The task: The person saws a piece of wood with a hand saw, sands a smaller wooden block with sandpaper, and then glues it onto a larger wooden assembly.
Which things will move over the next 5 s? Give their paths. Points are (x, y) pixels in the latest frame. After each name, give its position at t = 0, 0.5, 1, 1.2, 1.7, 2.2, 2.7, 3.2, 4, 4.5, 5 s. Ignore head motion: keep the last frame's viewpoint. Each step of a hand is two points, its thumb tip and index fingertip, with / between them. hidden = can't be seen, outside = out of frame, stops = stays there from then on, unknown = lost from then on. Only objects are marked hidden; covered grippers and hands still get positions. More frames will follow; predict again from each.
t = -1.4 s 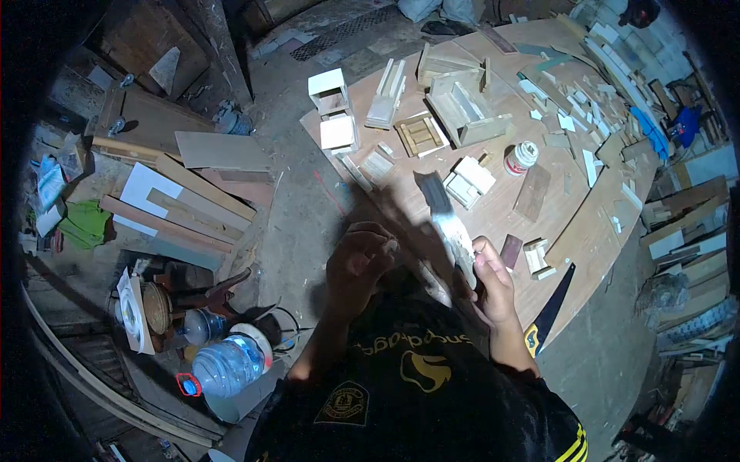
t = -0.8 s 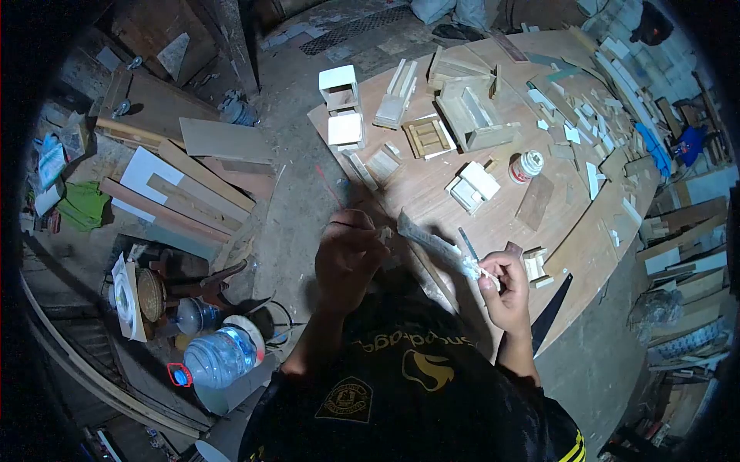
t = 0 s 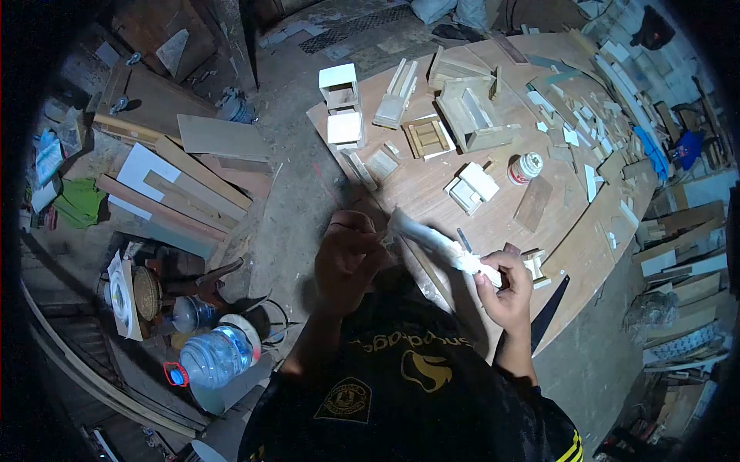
glue-covered metal spreader blade: (446, 247) (445, 240) (435, 253) (449, 230) (450, 226) (455, 224) (432, 236) (509, 179) (555, 161) (535, 157) (537, 156)
small wooden block: (386, 238) (384, 238) (379, 234) (384, 227) (386, 227) (379, 221) (377, 214) (379, 202) (396, 182) (383, 195) (391, 223)
left hand: (385, 256)/(370, 238) (382, 254)/(366, 239) (382, 245)/(364, 234) (382, 242)/(365, 231) (385, 243)/(369, 230) (381, 238)/(363, 225) (380, 227)/(362, 218) (375, 216)/(366, 202) (398, 192)/(391, 189) (376, 204)/(374, 199) (391, 207)/(390, 206)
right hand: (476, 277)/(485, 261) (473, 273)/(483, 258) (471, 271)/(481, 256) (473, 261)/(484, 246) (472, 256)/(485, 240) (476, 254)/(489, 242) (466, 260)/(480, 247) (518, 222)/(528, 218) (569, 173)/(577, 172) (535, 145)/(539, 141) (451, 209)/(448, 189)

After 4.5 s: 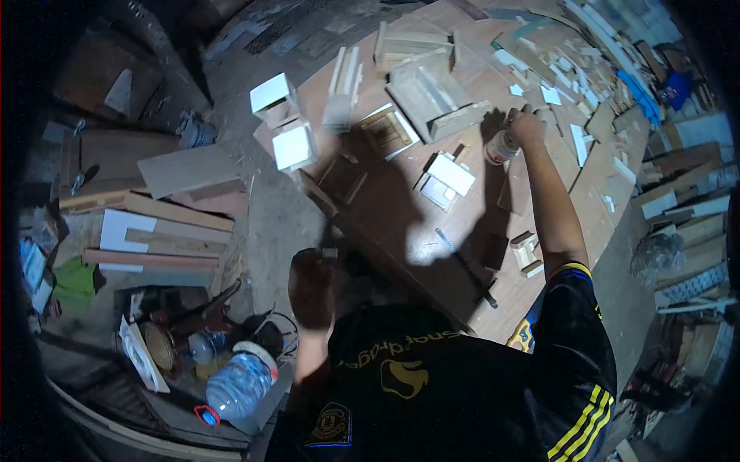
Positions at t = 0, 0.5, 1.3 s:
small wooden block: (330, 253) (347, 276) (397, 292)
left hand: (323, 267)/(321, 258) (343, 260)/(343, 256) (384, 280)/(393, 278)
right hand: (510, 120)/(515, 114) (411, 247)/(405, 221) (398, 291)/(399, 277)

